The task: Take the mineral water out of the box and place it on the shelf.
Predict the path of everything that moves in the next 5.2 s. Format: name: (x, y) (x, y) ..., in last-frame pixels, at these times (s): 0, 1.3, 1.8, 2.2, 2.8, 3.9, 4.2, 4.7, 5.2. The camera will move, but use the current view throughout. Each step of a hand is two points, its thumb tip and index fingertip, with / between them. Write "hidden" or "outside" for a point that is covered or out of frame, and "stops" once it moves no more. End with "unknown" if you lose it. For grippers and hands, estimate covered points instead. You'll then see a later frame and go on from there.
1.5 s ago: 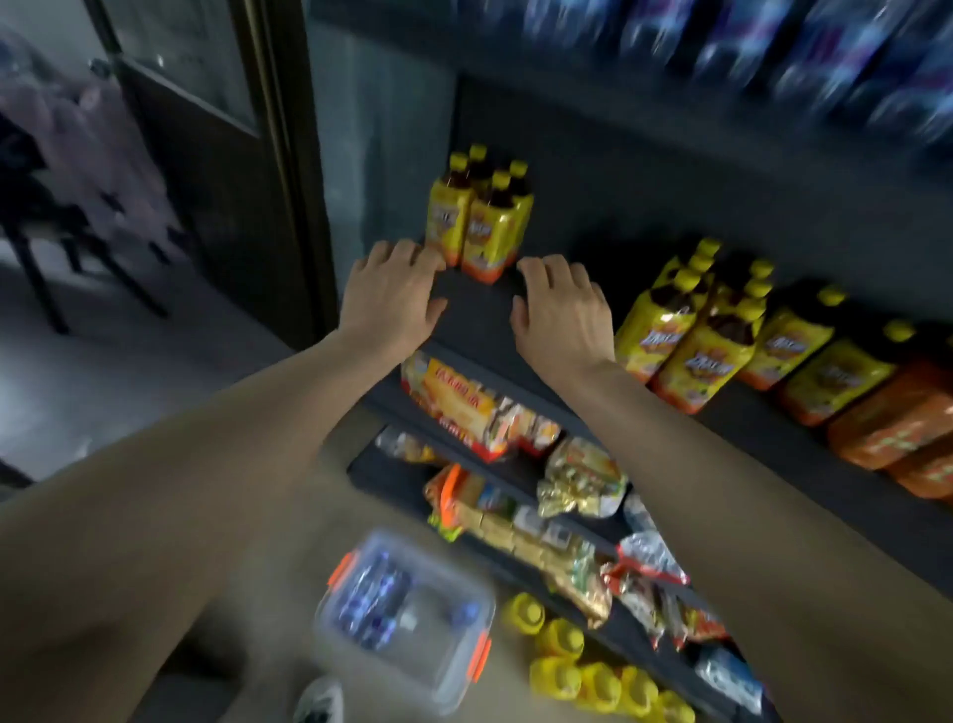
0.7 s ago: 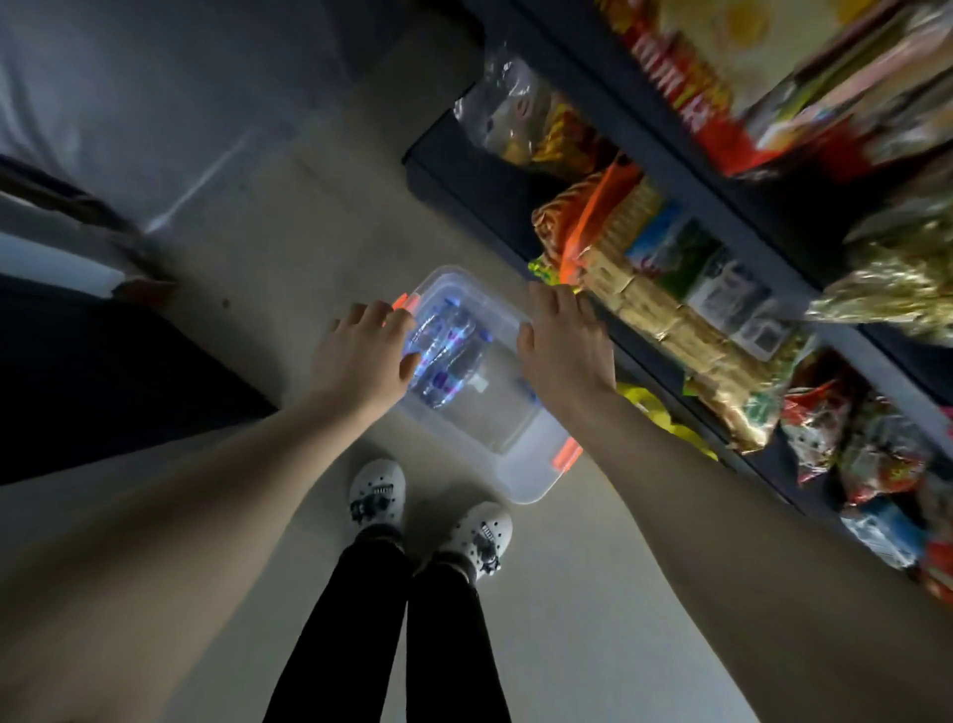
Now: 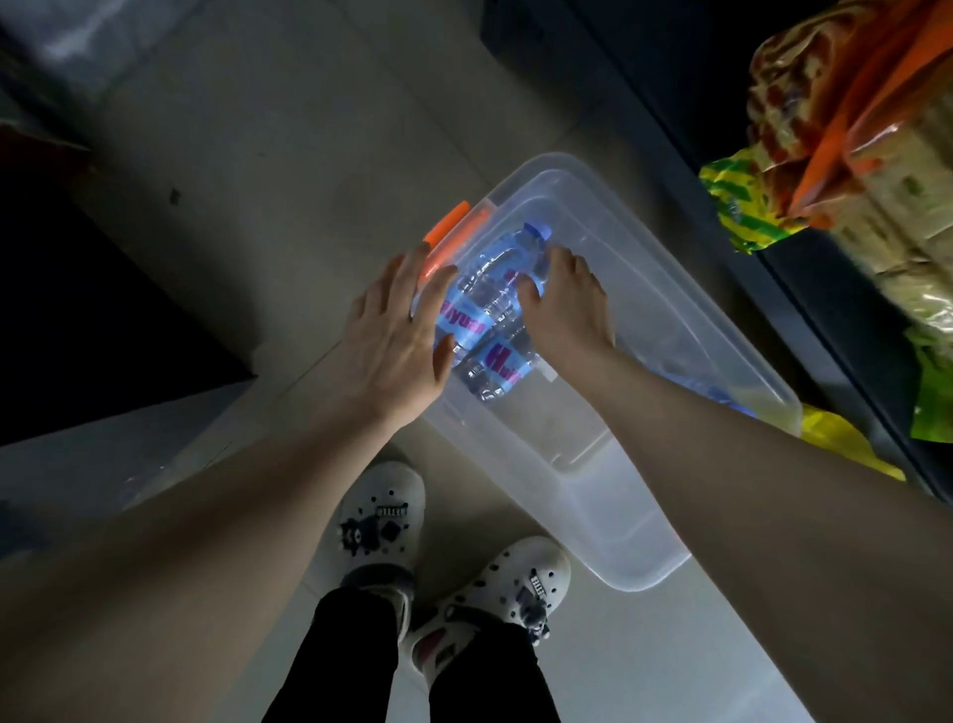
left hand: (447, 341)/(441, 270) (554, 433)/(535, 331) unknown

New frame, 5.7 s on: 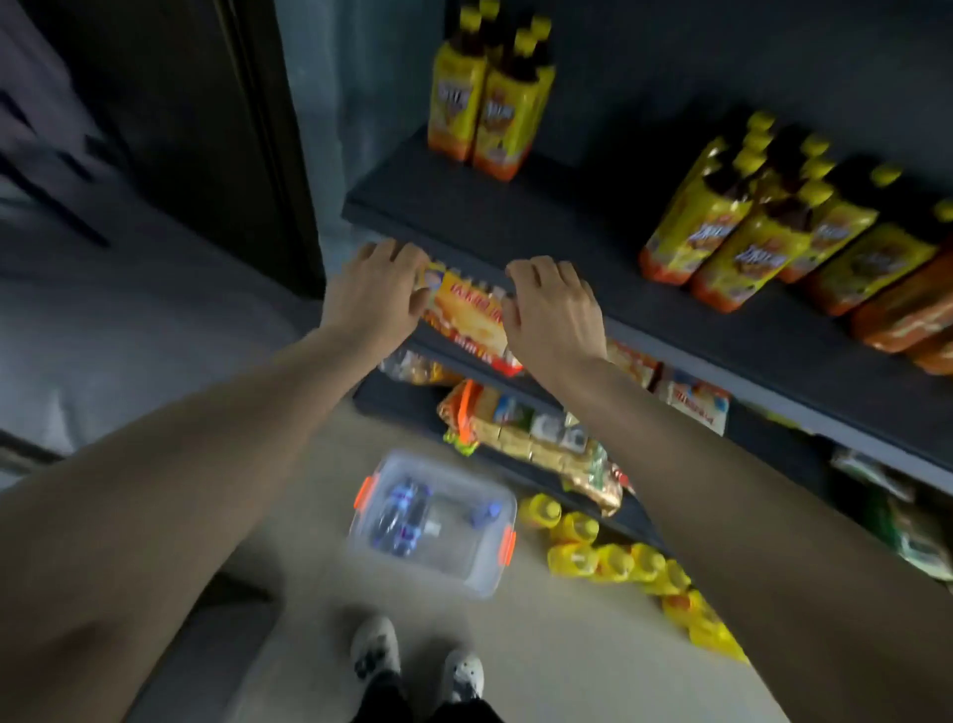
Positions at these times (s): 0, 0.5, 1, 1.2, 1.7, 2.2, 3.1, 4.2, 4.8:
clear water bottle with blue label: (411, 522) (411, 522) (411, 522) (411, 522) (413, 521) (429, 509) (619, 242) outside outside
left hand: (425, 288)/(419, 257) (389, 483)/(386, 466) (389, 540)/(386, 533) (395, 535)/(387, 539) (394, 533)/(384, 548) (396, 549)/(377, 556) (457, 369)/(460, 344) outside outside
right hand: (514, 295)/(517, 275) (463, 462)/(464, 449) (433, 507)/(438, 495) (425, 510)/(432, 499) (409, 509)/(432, 500) (424, 504)/(443, 493) (609, 229)/(665, 182) outside outside

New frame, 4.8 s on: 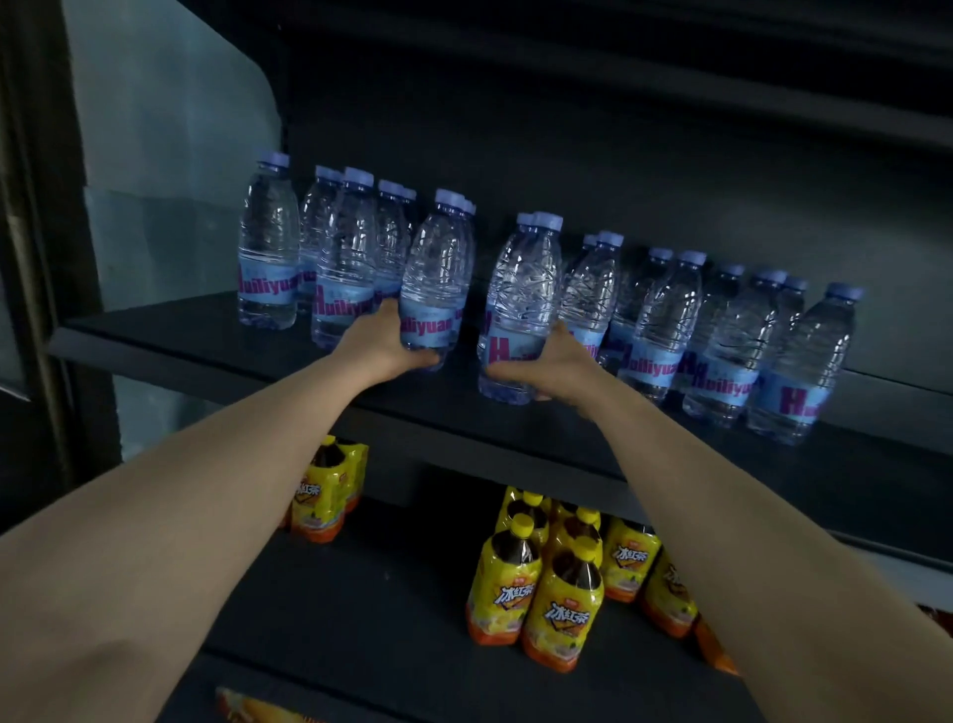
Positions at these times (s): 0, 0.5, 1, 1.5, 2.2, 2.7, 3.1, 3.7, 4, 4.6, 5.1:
clear water bottle with blue label: outside outside outside outside outside outside outside outside outside outside (237, 694)
left hand: (439, 359)/(409, 309) (438, 357)/(404, 313) (431, 357)/(398, 320) (323, 469)/(319, 436) outside outside outside outside outside outside outside/(275, 696)
right hand: (488, 366)/(537, 329) (482, 358)/(533, 339) (481, 357)/(530, 345) (433, 448)/(447, 425) outside outside outside outside outside outside (294, 550)/(333, 511)

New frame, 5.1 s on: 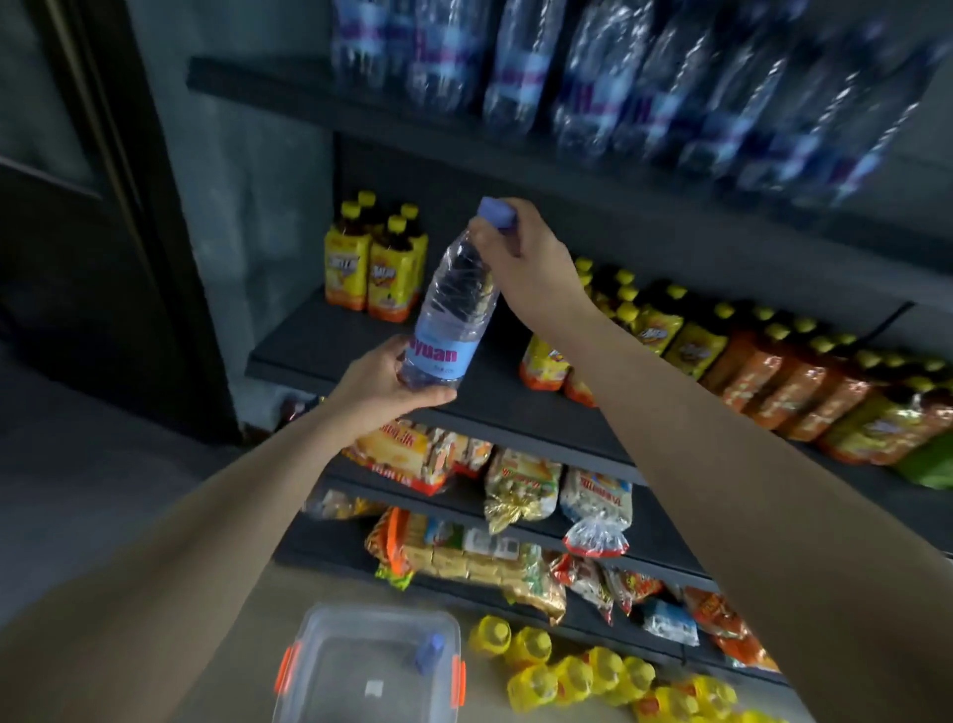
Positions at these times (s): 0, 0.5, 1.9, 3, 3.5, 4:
clear water bottle with blue label: (454, 303) (629, 129) (720, 62) (729, 54) (765, 17) (765, 17)
left hand: (456, 398)/(434, 356) (610, 266)/(565, 223) (619, 127)/(602, 93) (600, 130)/(574, 104) (563, 147)/(566, 105) (437, 371)/(439, 341)
right hand: (476, 220)/(487, 208) (601, 87)/(681, 72) (658, 124)/(694, 111) (668, 131)/(700, 121) (673, 169)/(691, 142) (513, 397)/(517, 375)

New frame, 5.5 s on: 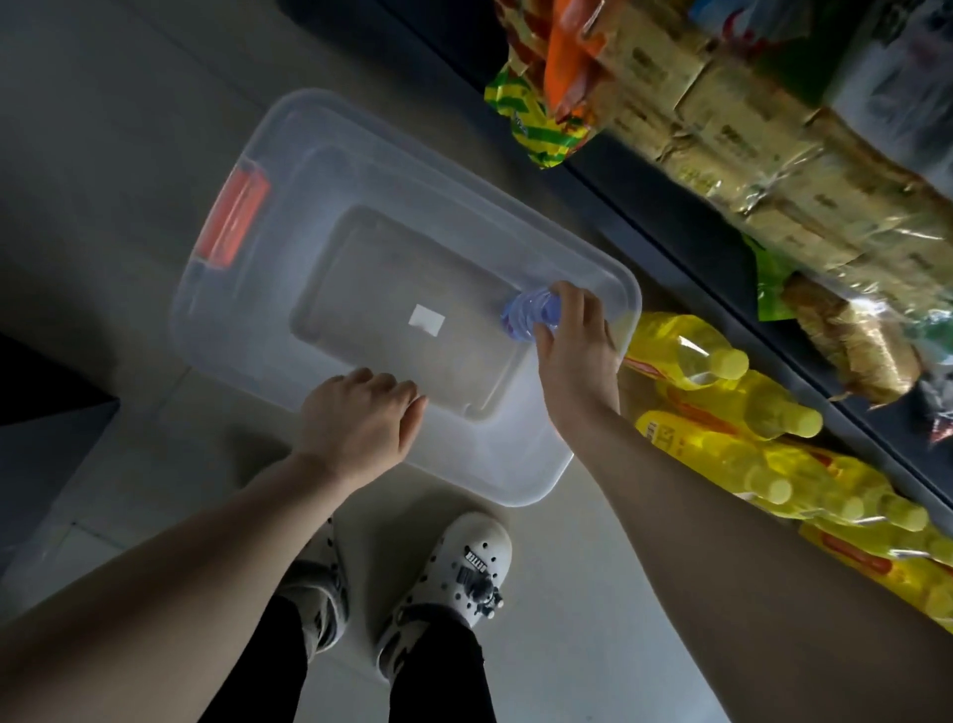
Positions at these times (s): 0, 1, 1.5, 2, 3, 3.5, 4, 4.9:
left hand: (414, 392)/(385, 418) (270, 555)/(325, 219) unknown

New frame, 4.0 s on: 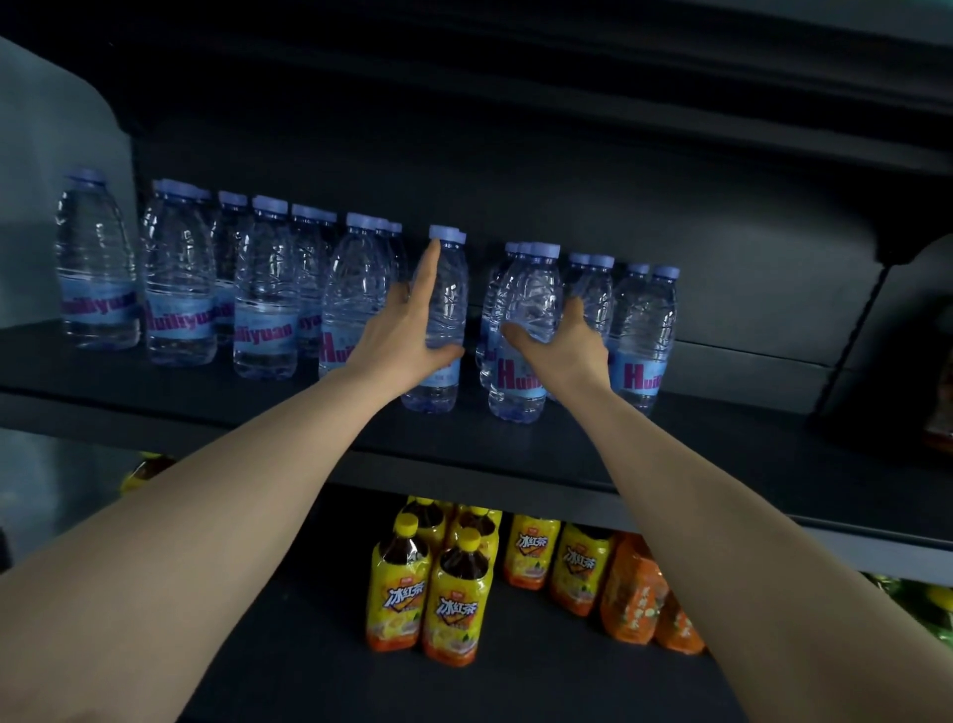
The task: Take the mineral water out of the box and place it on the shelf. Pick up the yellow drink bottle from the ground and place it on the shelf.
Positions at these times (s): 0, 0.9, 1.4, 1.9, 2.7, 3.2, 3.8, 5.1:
yellow drink bottle with red label: outside outside outside outside outside outside outside (790, 496)
left hand: (467, 349)/(436, 238) (440, 346)/(423, 268) (445, 460)/(434, 407) outside outside outside outside (796, 663)/(717, 576)
right hand: (509, 322)/(564, 301) (543, 324)/(570, 305) (582, 474)/(601, 444) outside outside outside outside (791, 460)/(847, 368)

